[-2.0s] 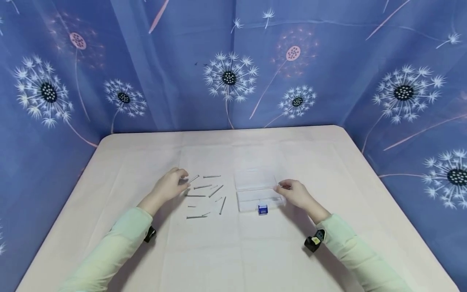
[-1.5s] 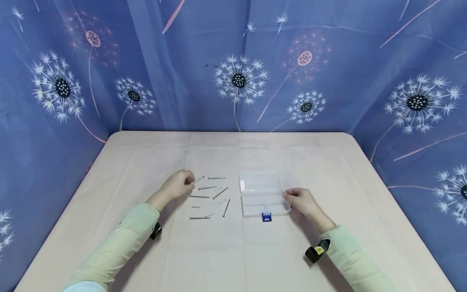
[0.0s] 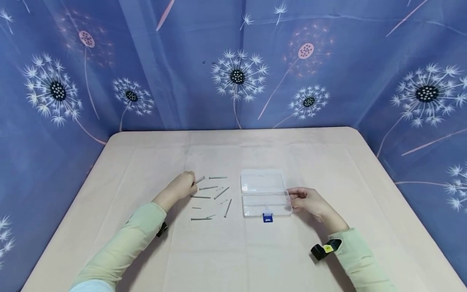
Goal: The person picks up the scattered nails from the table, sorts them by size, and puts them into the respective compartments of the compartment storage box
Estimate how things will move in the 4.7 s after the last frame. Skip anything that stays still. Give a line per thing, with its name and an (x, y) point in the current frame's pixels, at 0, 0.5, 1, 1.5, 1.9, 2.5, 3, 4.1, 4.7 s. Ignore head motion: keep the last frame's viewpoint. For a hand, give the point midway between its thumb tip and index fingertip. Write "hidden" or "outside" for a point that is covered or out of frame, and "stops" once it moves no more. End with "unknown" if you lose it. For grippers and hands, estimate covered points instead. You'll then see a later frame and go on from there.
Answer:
long steel nail: (199, 179) (199, 175) (207, 172) (220, 171) (237, 176) (254, 184) (261, 189) hidden hidden
left hand: (195, 185) (194, 180) (203, 177) (218, 177) (233, 179) (249, 186) (257, 190) (244, 189) (224, 201)

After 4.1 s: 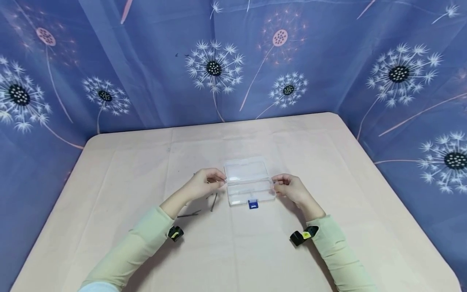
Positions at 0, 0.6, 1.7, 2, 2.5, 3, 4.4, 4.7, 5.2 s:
long steel nail: (188, 215) (188, 215) (188, 216) (189, 218) (189, 217) (191, 211) (223, 184) (231, 179) (241, 180)
left hand: (227, 182) (207, 196) (183, 218) (182, 219) (183, 218) (185, 213) (216, 186) (225, 183) (235, 182)

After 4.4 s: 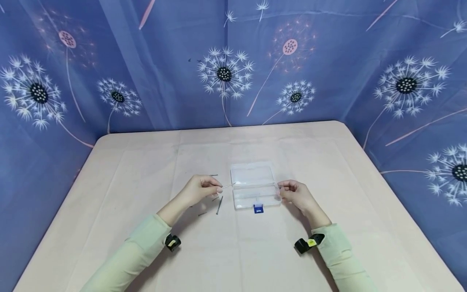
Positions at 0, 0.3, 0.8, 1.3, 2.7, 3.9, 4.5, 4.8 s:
long steel nail: (230, 187) (238, 182) (247, 183) (252, 185) (252, 191) stops
left hand: (223, 189) (232, 186) (242, 185) (249, 185) (225, 194) (220, 207) stops

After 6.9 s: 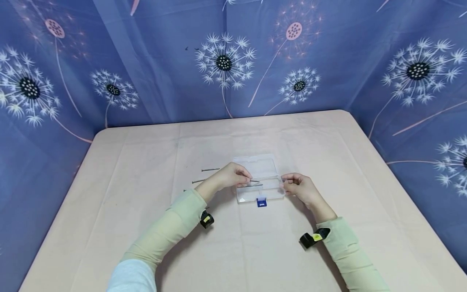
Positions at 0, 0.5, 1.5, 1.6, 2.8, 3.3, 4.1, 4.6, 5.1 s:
short thin nail: (204, 208) (204, 208) (204, 208) (204, 208) (206, 210) (208, 198) (231, 186) (244, 187) (249, 196)
left hand: (252, 181) (245, 178) (216, 198) (215, 199) (205, 210) (207, 200) (230, 188) (245, 188) (249, 188)

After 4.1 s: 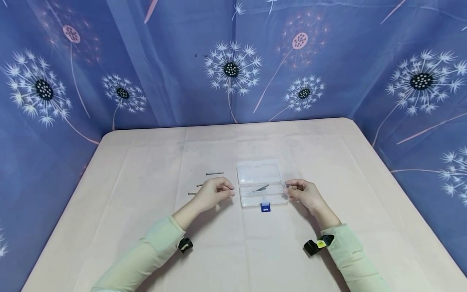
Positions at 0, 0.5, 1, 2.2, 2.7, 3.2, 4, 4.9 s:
short thin nail: (236, 190) (249, 191) (253, 200) hidden hidden hidden hidden hidden
long steel nail: (193, 194) (193, 194) (193, 194) (193, 194) (193, 194) (193, 194) (198, 192) (202, 180)
left hand: (235, 192) (250, 192) (254, 192) (217, 189) (202, 193) (194, 195) (191, 192) (196, 183)

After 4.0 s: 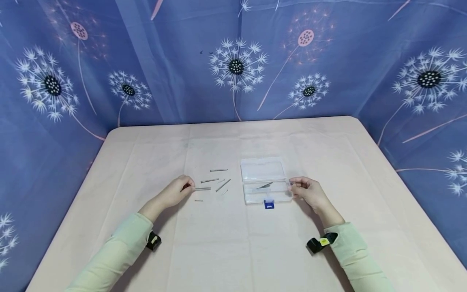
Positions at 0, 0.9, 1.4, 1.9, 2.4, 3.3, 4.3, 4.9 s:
long steel nail: (203, 188) (207, 176) (226, 176) (242, 178) (254, 180) (261, 183) hidden hidden
left hand: (195, 189) (200, 180) (218, 179) (234, 179) (248, 181) (255, 180) (236, 169) (226, 185)

